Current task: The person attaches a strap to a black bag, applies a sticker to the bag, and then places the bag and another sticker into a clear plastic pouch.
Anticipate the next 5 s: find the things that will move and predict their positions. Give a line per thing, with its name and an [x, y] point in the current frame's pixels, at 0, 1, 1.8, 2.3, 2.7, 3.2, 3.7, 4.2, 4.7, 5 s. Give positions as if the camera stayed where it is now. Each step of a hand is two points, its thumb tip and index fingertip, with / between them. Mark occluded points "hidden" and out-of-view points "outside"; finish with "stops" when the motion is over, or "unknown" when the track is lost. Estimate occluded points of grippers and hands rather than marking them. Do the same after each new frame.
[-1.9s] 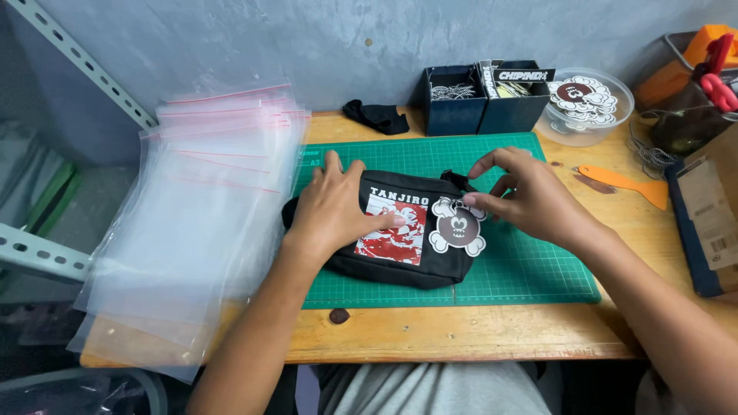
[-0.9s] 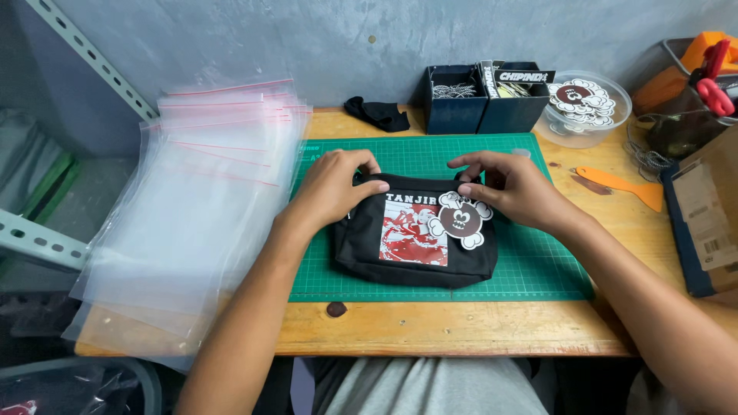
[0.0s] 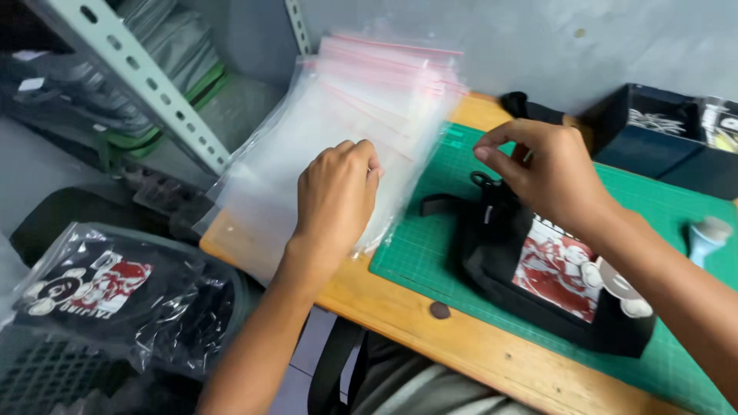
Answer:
black printed pouch with hang tag: [553, 271] [553, 271] [553, 271] [553, 271] [553, 271] [553, 271] [553, 271] [563, 280] [602, 270] [604, 265]
clear zip plastic bag: [309, 190] [350, 147] [528, 157] [516, 149] [517, 122] [512, 125] [536, 126] [531, 110] [545, 105] [547, 107]
left hand: [378, 173]/[369, 173] [356, 192]/[348, 171] [615, 229]/[623, 200] [580, 215]/[557, 210] [513, 148]/[517, 151] [535, 169]/[542, 146] [540, 156]/[548, 163] [533, 165]/[500, 97] [524, 164]/[550, 117] [515, 163]/[545, 127]
right hand: [480, 152]/[484, 153] [406, 126]/[409, 119] [614, 214]/[615, 199] [572, 212]/[583, 198] [553, 185]/[567, 177] [575, 148]/[565, 165] [548, 190]/[554, 203] [537, 229]/[539, 206] [597, 194]/[582, 202] [591, 199]/[575, 194]

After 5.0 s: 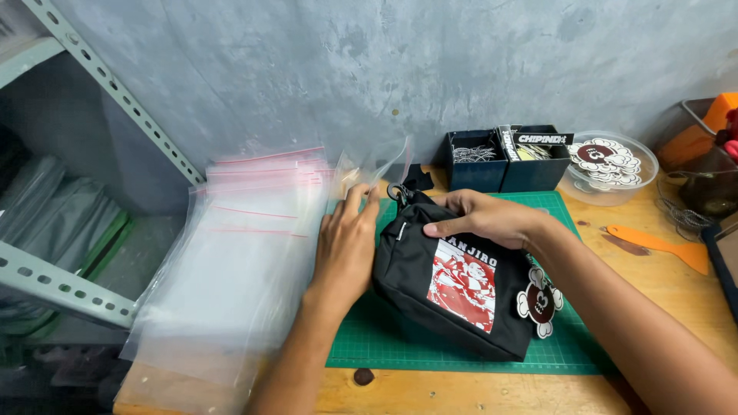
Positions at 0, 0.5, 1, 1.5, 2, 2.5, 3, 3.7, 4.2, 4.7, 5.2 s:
black printed pouch with hang tag: [458, 280] [457, 280] [461, 281] [458, 288] [469, 283] [474, 292] [471, 284] [438, 274] [432, 271] [433, 267] [417, 259]
clear zip plastic bag: [369, 179] [369, 180] [374, 183] [377, 191] [379, 192] [379, 194] [373, 196] [360, 217] stops
left hand: [367, 225]/[376, 192] [381, 231]/[371, 189] [386, 244]/[379, 200] [387, 244]/[383, 211] [379, 246]/[383, 221] [376, 230]/[389, 219] [384, 247]/[400, 221] [378, 300]/[398, 256] [468, 353]/[396, 260] [470, 346]/[406, 259] [454, 330]/[398, 259]
right hand: [423, 234]/[417, 233] [423, 226]/[408, 217] [421, 227]/[410, 221] [415, 236]/[408, 240] [418, 231]/[418, 240] [425, 248]/[428, 257] [425, 240]/[432, 249] [407, 226]/[431, 231] [481, 235]/[472, 218] [533, 271]/[507, 243] [515, 272]/[498, 238]

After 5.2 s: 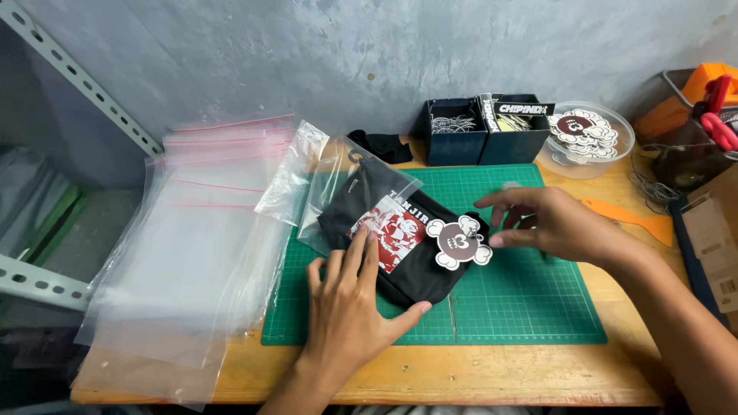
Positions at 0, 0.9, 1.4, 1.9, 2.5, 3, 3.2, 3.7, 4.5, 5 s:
black printed pouch with hang tag: [392, 233] [382, 227] [375, 222] [376, 217] [369, 217] [367, 217] [366, 214] [366, 203] stops
clear zip plastic bag: [337, 190] [355, 192] [350, 193] [352, 191] [351, 191] [348, 191] [350, 197] [372, 207] [378, 207] [381, 204]
left hand: [428, 305]/[372, 234] [426, 316]/[383, 240] [418, 306]/[388, 248] [414, 289]/[387, 229] [403, 291]/[383, 234] [406, 289]/[387, 239] [402, 280]/[397, 243] [399, 295]/[424, 273] [411, 279]/[442, 271] [437, 285]/[457, 263]
right hand: [491, 246]/[475, 211] [453, 259]/[421, 219] [447, 255]/[423, 211] [456, 221]/[459, 195] [448, 249]/[428, 213] [446, 236]/[435, 212] [448, 233]/[448, 214] [454, 222]/[451, 207] [459, 190]/[464, 188] [504, 175]/[497, 160]

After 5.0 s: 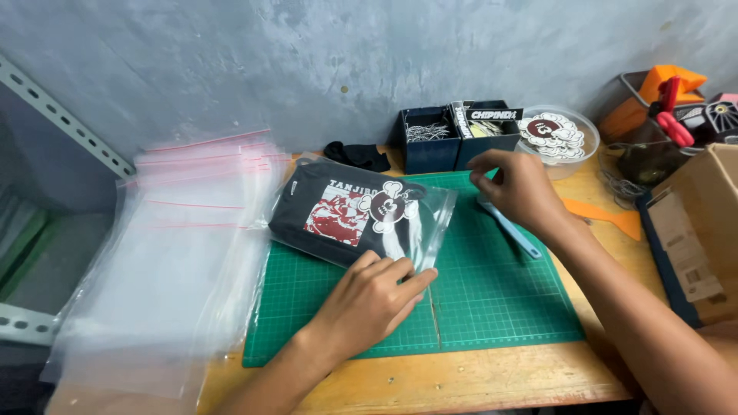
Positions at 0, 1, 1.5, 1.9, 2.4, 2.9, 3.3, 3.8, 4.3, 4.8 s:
small black and white sticker: hidden hidden [445, 170] [414, 227] [418, 234] [429, 260] [398, 234] [373, 241] [379, 243] [383, 238]
left hand: [417, 295]/[435, 272] [462, 141]/[452, 144] [441, 185]/[446, 156] [400, 230]/[409, 219] [407, 242]/[402, 231] [416, 290]/[406, 290] [424, 272]/[417, 275] [428, 277]/[414, 284] [415, 281]/[412, 282] [416, 259]/[416, 278]
right hand: [477, 181]/[469, 167] [498, 120]/[502, 128] [460, 157]/[457, 170] [427, 217]/[422, 218] [433, 238]/[429, 236] [443, 260]/[443, 260] [420, 246]/[415, 231] [406, 240]/[400, 225] [442, 239]/[438, 250] [439, 265]/[452, 283]

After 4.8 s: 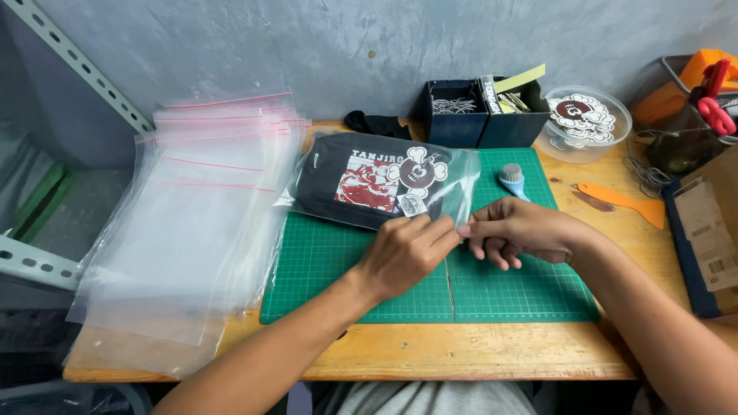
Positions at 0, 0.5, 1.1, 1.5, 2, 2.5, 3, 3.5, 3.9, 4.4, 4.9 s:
black printed pouch with hang tag: [371, 182] [372, 182] [372, 183] [374, 185] [375, 186] [378, 189] [382, 211] [389, 213] [389, 215] [392, 213] [384, 220]
clear zip plastic bag: [383, 186] [383, 185] [384, 187] [386, 188] [387, 189] [389, 193] [393, 212] [391, 214] [393, 215] [394, 213] [395, 219]
small black and white sticker: [412, 204] [413, 201] [412, 204] [417, 209] [418, 210] [421, 213] hidden hidden hidden hidden [434, 238]
left hand: [447, 225]/[446, 244] [447, 225]/[444, 243] [449, 234]/[444, 252] [453, 236]/[442, 258] [458, 239]/[445, 258] [462, 246]/[447, 261] [486, 256]/[479, 258] [395, 205]/[381, 165] [395, 203]/[381, 170] [389, 203]/[382, 169] [378, 200]/[367, 172]
right hand: [466, 236]/[476, 254] [458, 220]/[473, 234] [464, 203]/[474, 216] [465, 204]/[474, 214] [465, 205]/[480, 217] [475, 194]/[481, 210] [493, 184]/[502, 196] [399, 218]/[399, 179] [398, 220]/[398, 186] [398, 218]/[396, 192] [474, 172]/[483, 142]

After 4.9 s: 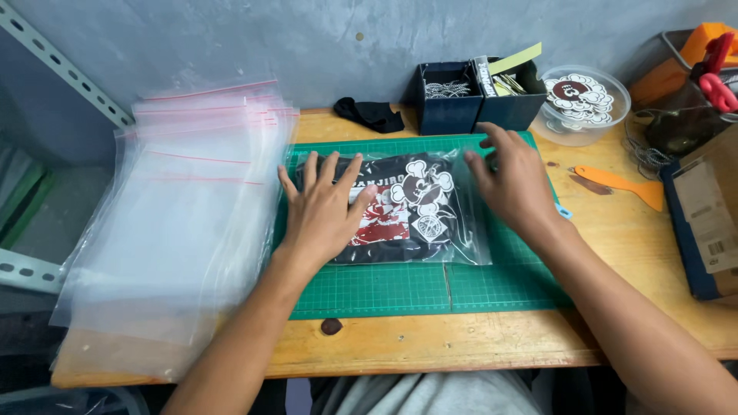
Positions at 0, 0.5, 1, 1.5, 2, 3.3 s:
black printed pouch with hang tag: [378, 210] [380, 212] [380, 213] [378, 214] [379, 213] [388, 223]
clear zip plastic bag: [390, 209] [393, 210] [392, 210] [390, 211] [390, 211] [402, 221]
small black and white sticker: [430, 227] [430, 229] [429, 230] [429, 229] [429, 228] [442, 240]
left hand: [371, 189]/[359, 161] [361, 187]/[354, 163] [359, 193]/[351, 165] [358, 194]/[350, 166] [358, 193]/[349, 166] [355, 182]/[356, 170]
right hand: [470, 157]/[478, 125] [471, 148]/[467, 114] [465, 161]/[465, 123] [463, 178]/[460, 141] [462, 197]/[458, 139] [496, 148]/[497, 140]

